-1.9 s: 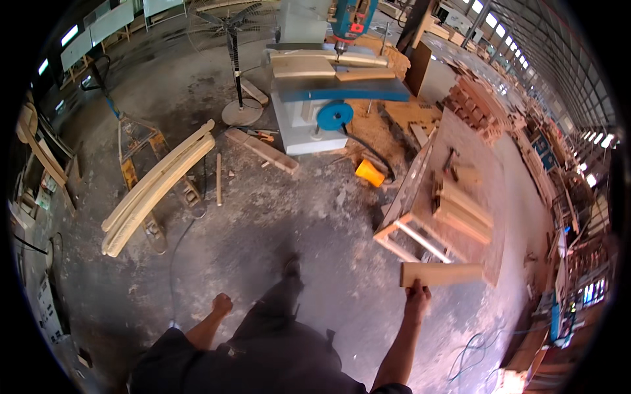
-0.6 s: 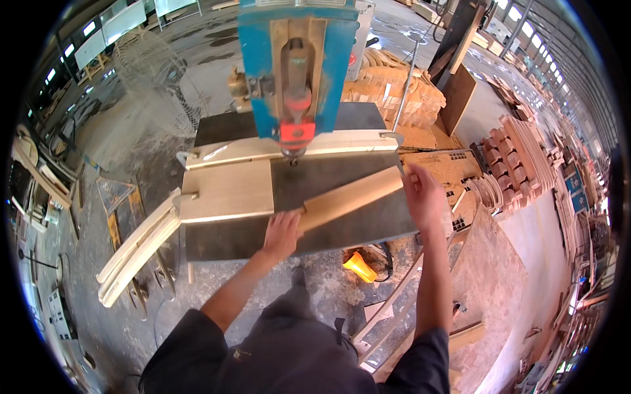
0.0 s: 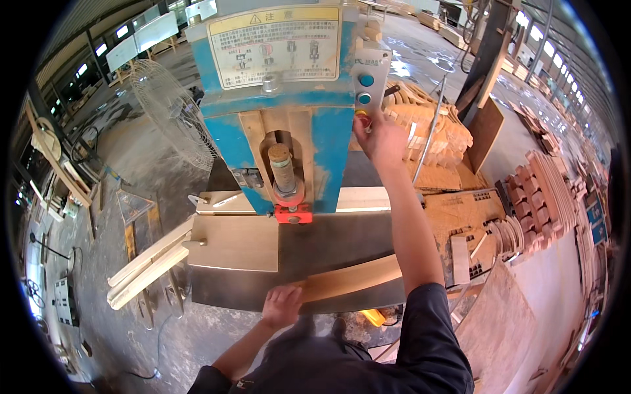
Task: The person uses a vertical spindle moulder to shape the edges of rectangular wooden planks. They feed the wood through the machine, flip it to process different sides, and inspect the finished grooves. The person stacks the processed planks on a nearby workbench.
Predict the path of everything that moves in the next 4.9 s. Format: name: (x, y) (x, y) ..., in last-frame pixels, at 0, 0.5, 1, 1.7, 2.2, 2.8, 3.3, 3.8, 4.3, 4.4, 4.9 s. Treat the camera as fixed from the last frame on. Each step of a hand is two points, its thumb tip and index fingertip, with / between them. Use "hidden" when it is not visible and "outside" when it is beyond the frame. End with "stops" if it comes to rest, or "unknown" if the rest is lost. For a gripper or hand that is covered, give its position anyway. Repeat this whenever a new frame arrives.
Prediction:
long notched wooden plank: (347, 279) (343, 289) (346, 267) (335, 230) (332, 225) (329, 220) (328, 216) (327, 213) stops
left hand: (299, 304)/(301, 290) (303, 300)/(297, 283) (307, 277)/(300, 261) (295, 245)/(290, 229) (293, 234)/(289, 219) (293, 227)/(289, 212) (294, 223)/(290, 208) (293, 219)/(290, 204) stops
right hand: (360, 119)/(371, 118) (381, 80)/(386, 81) (392, 267)/(395, 244) (376, 239)/(382, 214) (371, 229)/(375, 205) (370, 223)/(375, 200) (371, 218)/(375, 196) (371, 215)/(373, 194) stops

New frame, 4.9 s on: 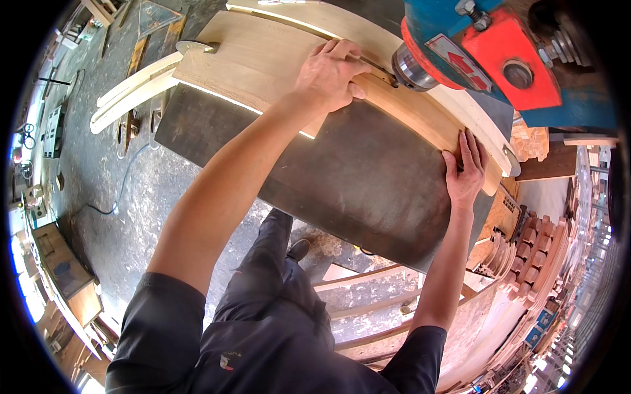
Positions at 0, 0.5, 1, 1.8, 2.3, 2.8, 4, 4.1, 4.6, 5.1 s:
long notched wooden plank: (421, 113) (431, 119) (431, 123) (429, 126) (414, 164) (366, 235) (156, 242) (164, 243) (360, 224) (386, 233)
left hand: (357, 89)/(364, 71) (357, 87)/(365, 68) (356, 90)/(367, 72) (353, 94)/(365, 75) (330, 135)/(344, 114) (289, 200)/(276, 160) (110, 216)/(121, 188) (119, 212)/(137, 187) (312, 248)/(315, 234) (372, 231)/(396, 214)
right hand: (446, 149)/(463, 132) (446, 155)/(470, 140) (464, 173)/(491, 167) (464, 177)/(489, 170) (448, 215)/(481, 202) (399, 270)/(433, 264) (250, 282)/(266, 284) (252, 285)/(268, 290) (390, 264)/(412, 245) (438, 284)/(448, 284)

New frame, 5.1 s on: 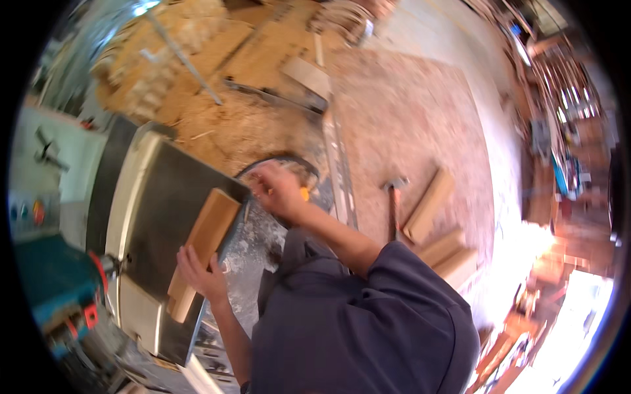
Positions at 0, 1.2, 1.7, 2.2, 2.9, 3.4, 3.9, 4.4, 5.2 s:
long notched wooden plank: (202, 252) (209, 256) (209, 256) (209, 256) (209, 256) (209, 256) (209, 256) (190, 253) (152, 235)
claw hammer with orange and black handle: (395, 207) (190, 132) (192, 127) (192, 127) (190, 131) (241, 114) (397, 144) (390, 155) (390, 155)
left hand: (210, 254)/(188, 245) (163, 158)/(140, 153) stops
right hand: (256, 184)/(254, 173) (214, 137)/(219, 143) (212, 131)/(215, 137) (213, 131)/(210, 137) (210, 133)/(212, 141) (260, 118)/(262, 124) (387, 127)/(393, 118) (224, 219)/(205, 210) (174, 206)/(156, 198)

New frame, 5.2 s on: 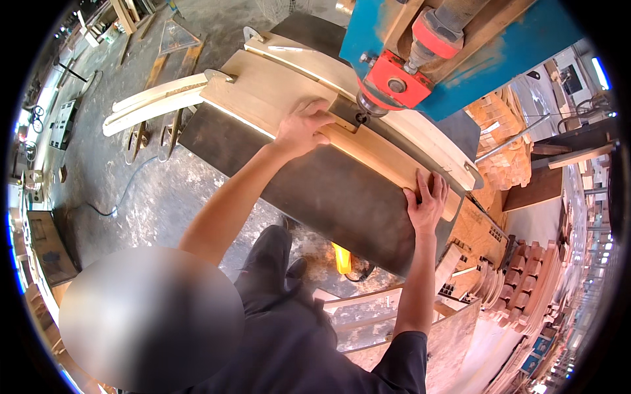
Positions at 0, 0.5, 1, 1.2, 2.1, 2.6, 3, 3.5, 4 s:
long notched wooden plank: (386, 158) (388, 156) (389, 151) (389, 150) (390, 147) (389, 145) (389, 143) (390, 146) (396, 148)
left hand: (325, 141)/(332, 123) (332, 141)/(337, 121) (334, 134)/(340, 117) (334, 133)/(339, 115) (338, 129)/(343, 111) (338, 127)/(343, 110) (338, 126)/(345, 109) (337, 126)/(344, 109) (330, 126)/(336, 108)
right hand: (406, 188)/(419, 171) (411, 186)/(423, 170) (413, 183)/(426, 167) (414, 181)/(426, 165) (415, 177)/(428, 162) (416, 175)/(428, 159) (416, 174)/(429, 159) (416, 176)/(428, 161) (409, 175)/(424, 160)

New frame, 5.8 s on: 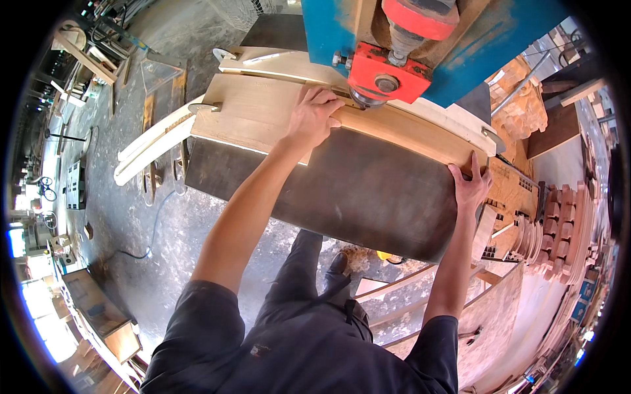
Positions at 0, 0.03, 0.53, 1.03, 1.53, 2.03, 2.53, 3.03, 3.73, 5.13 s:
long notched wooden plank: (410, 131) (410, 132) (404, 166) (399, 233) (350, 323) (376, 320) (381, 341) (354, 376) (314, 370) (249, 380)
left hand: (336, 121)/(341, 105) (337, 121)/(341, 105) (327, 159)/(333, 139) (354, 214)/(363, 190) (347, 294)/(360, 275) (392, 324)/(404, 306) (411, 343)/(419, 328) outside/(415, 377) outside/(390, 382) outside
right hand: (451, 165)/(474, 152) (451, 165)/(474, 153) (442, 199)/(468, 183) (413, 267)/(432, 253) (319, 340)/(344, 353) (394, 371)/(388, 386) outside outside outside outside

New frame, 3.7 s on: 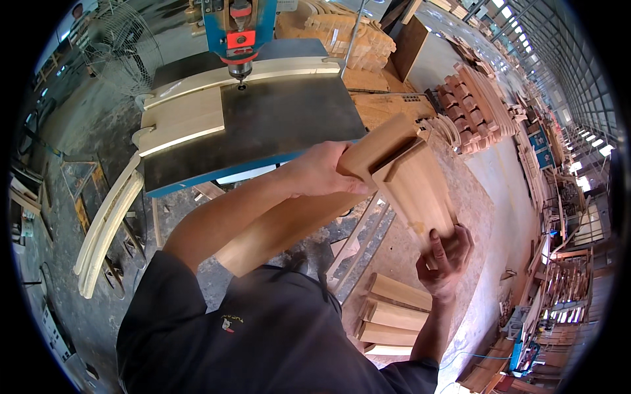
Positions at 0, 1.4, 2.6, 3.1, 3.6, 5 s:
long notched wooden plank: (312, 202) (269, 230) (294, 229) (300, 230) (305, 224) (286, 211)
short grooved wooden plank: (418, 197) (387, 204) (398, 170) (410, 165) (401, 169) (427, 180)
left hand: (369, 191)/(365, 163) (353, 188)/(360, 154) (366, 126)/(368, 121) (374, 128)/(378, 129) (373, 138)/(379, 125) (333, 123)/(338, 106)
right hand: (432, 256)/(432, 230) (411, 241)/(428, 228) (440, 199)/(419, 170) (453, 198)/(435, 167) (439, 208)/(424, 177) (417, 215)/(407, 175)

